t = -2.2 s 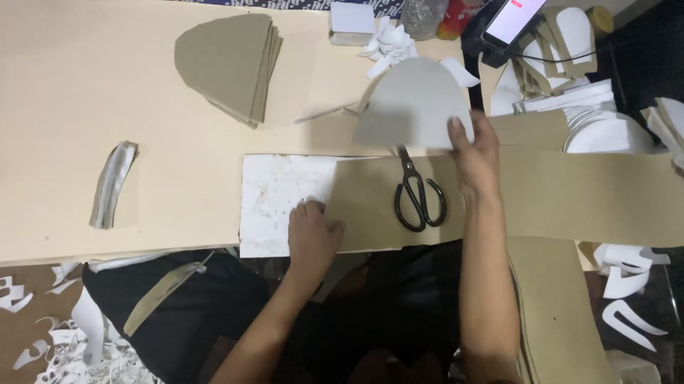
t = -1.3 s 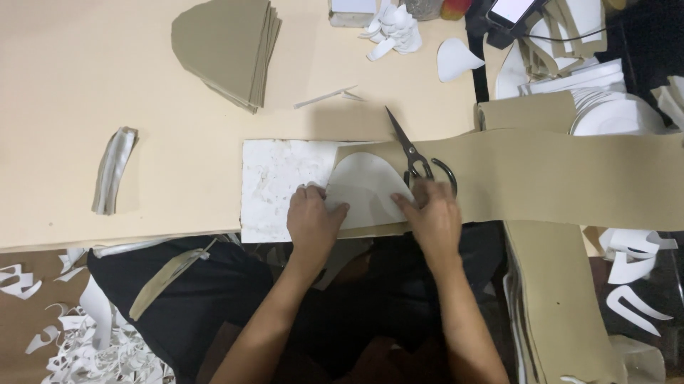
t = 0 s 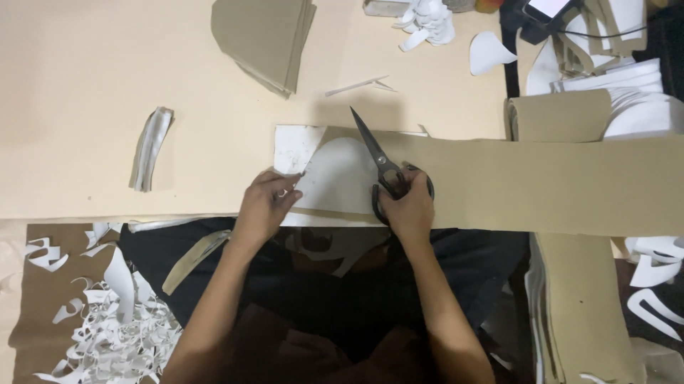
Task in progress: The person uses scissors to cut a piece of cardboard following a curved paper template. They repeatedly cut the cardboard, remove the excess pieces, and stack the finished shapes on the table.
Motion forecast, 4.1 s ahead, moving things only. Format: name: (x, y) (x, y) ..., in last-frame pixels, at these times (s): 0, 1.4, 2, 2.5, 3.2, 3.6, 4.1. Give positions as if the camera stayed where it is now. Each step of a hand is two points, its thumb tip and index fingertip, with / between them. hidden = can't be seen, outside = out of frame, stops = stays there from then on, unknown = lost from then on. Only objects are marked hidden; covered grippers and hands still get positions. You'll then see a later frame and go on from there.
large black scissors: (387, 169) (436, 255) (424, 299) (435, 288) (420, 278) (413, 262) (415, 261)
left hand: (303, 194)/(303, 178) (375, 227)/(379, 185) (379, 231)/(379, 186) (384, 234)/(380, 185) (381, 223)/(379, 189) stops
right hand: (378, 191)/(403, 180) (428, 278)/(419, 275) (417, 309)/(415, 321) (427, 291)/(420, 311) (414, 286)/(405, 301) (409, 268)/(400, 286) (406, 271)/(410, 293)

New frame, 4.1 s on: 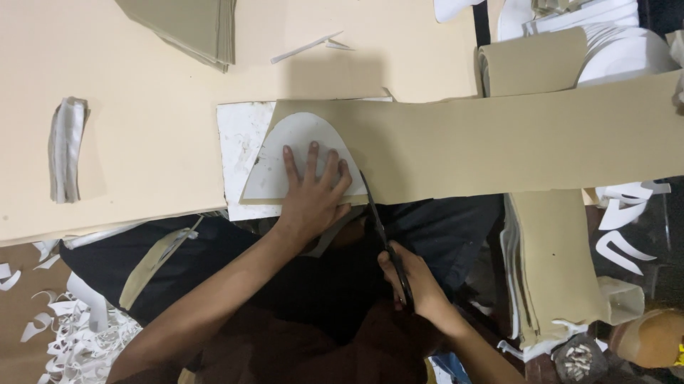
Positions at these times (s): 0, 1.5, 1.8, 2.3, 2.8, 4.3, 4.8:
white curved paper template: (303, 159) (302, 159) (301, 160) (305, 160) (303, 165) (424, 141) (424, 141)
large black scissors: (386, 243) (360, 176) (355, 159) (417, 124) (418, 130) stops
left hand: (350, 204)/(343, 164) (343, 194)/(344, 161) (343, 196)/(342, 161) (341, 191)/(340, 162) (297, 132)/(307, 97) (304, 124)/(302, 93) (291, 131)/(290, 111)
right hand: (378, 252)/(385, 273) (340, 177)/(352, 196) (348, 157)/(351, 181) (417, 142)/(438, 132) (322, 176)/(350, 148) (362, 178)/(366, 167) (352, 198)/(355, 186)

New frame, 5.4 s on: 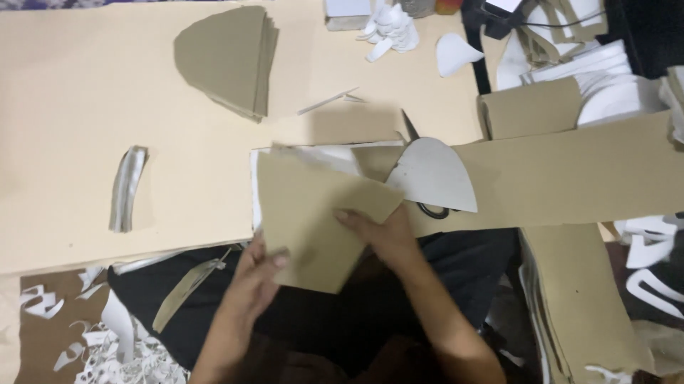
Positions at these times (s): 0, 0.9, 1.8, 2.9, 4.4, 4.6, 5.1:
white curved paper template: (432, 177) (432, 177) (432, 177) (422, 177) (301, 195) (299, 193) (305, 191)
tan cardboard cutout piece: (318, 220) (333, 258) (338, 256) (311, 209) (307, 206) stops
left hand: (279, 252)/(281, 223) (284, 246)/(291, 236) (274, 240)/(263, 229) (316, 207)/(329, 183) (268, 199)/(257, 207) (269, 198)/(256, 208) (267, 201)/(260, 167)
right hand: (341, 218)/(349, 202) (373, 255)/(410, 210) (382, 245)/(425, 209) (415, 182)/(454, 135) (328, 193)/(347, 188) (329, 190)/(348, 189) (334, 188)/(351, 187)

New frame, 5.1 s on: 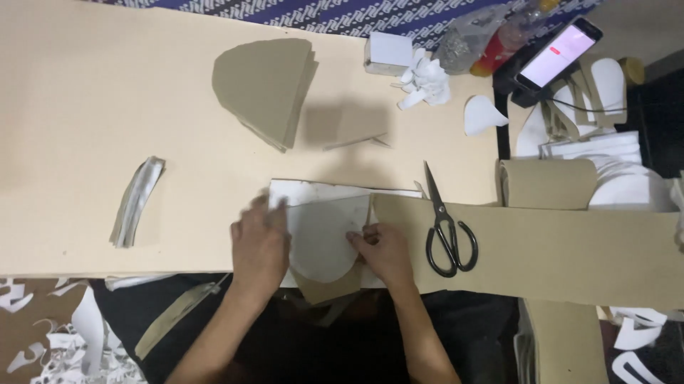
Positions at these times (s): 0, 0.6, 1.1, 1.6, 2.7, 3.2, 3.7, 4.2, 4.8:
white curved paper template: (324, 233) (330, 231) (328, 236) (304, 242) (351, 310) (346, 316) (284, 264) (304, 289) (307, 299)
large black scissors: (444, 222) (444, 222) (445, 227) (472, 241) (472, 306) (470, 312) (392, 341) (376, 345) (381, 345)
tan cardboard cutout piece: (326, 245) (328, 242) (325, 245) (306, 244) (358, 306) (355, 312) (299, 256) (311, 277) (315, 292)
left hand: (285, 238)/(283, 203) (311, 229)/(310, 197) (312, 234)/(315, 202) (299, 249)/(303, 214) (335, 302)/(342, 281) (351, 318)/(347, 299) (285, 266)/(262, 227) (304, 291)/(290, 263) (309, 300)/(302, 261)
right hand: (353, 233)/(367, 231) (357, 235)/(376, 229) (445, 252)/(465, 241) (459, 272)/(473, 264) (388, 314)/(422, 313) (383, 316)/(419, 315) (390, 363)/(369, 329) outside/(345, 335) outside/(351, 351)

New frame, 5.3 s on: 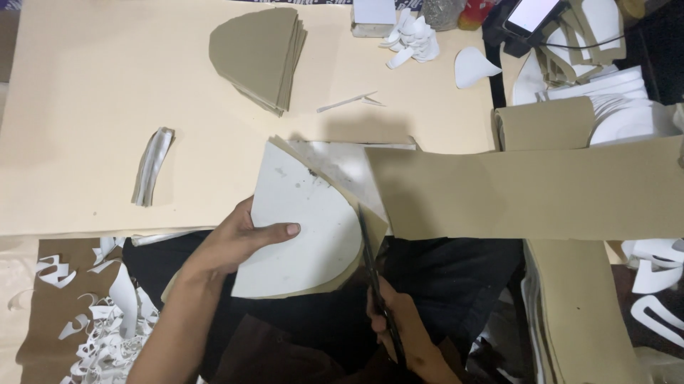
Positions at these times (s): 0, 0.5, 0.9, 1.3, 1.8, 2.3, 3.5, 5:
white curved paper template: (294, 229) (298, 247) (311, 267) (315, 279) (310, 200) (316, 181) (278, 167) (322, 203)
large black scissors: (375, 283) (373, 288) (379, 292) (380, 291) (425, 243) (434, 211) (381, 288) (391, 279)
tan cardboard cutout piece: (302, 230) (302, 251) (312, 270) (316, 283) (313, 203) (321, 181) (284, 166) (325, 201)
left hand: (298, 228)/(306, 200) (300, 251)/(321, 217) (315, 268)/(330, 215) (322, 281)/(348, 239) (307, 202)/(308, 183) (314, 180)/(317, 176) (315, 184)/(277, 154) (345, 225)/(331, 200)
right hand: (362, 296)/(368, 284) (394, 333)/(361, 299) (371, 294)/(367, 302) (372, 298)/(359, 277) (417, 282)/(395, 267) (362, 233)/(395, 228) (379, 308)/(357, 277) (388, 291)/(378, 268)

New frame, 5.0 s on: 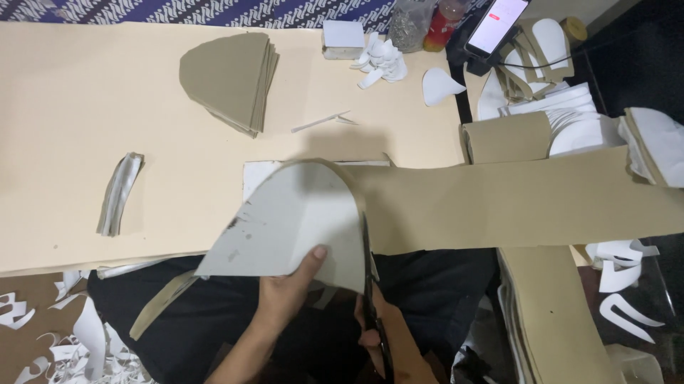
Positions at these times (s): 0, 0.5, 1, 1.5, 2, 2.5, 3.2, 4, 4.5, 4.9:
white curved paper template: (297, 227) (303, 250) (297, 265) (281, 264) (278, 236) (314, 222) (412, 203) (371, 110) stops
large black scissors: (371, 299) (374, 300) (376, 303) (377, 305) (389, 195) (393, 195) (393, 195) (393, 195) (394, 192) (397, 110)
tan cardboard cutout piece: (300, 225) (305, 248) (298, 264) (282, 264) (279, 239) (305, 225) (243, 100) (224, 77) stops
left hand: (321, 249)/(306, 223) (324, 273)/(318, 244) (305, 288)/(305, 244) (274, 292)/(293, 250) (273, 260)/(289, 220) (237, 227)/(277, 206) (216, 102)/(220, 111) (348, 185)/(346, 166) (352, 184)/(350, 167) (359, 179)/(349, 164)
right hand: (369, 312)/(358, 288) (382, 325)/(370, 281) (368, 319)/(362, 325) (387, 322)/(381, 340) (397, 216)/(407, 197) (332, 210)/(355, 194) (438, 228)/(439, 217) (394, 119)/(415, 122) (399, 220)/(411, 206) (406, 133)/(416, 122)

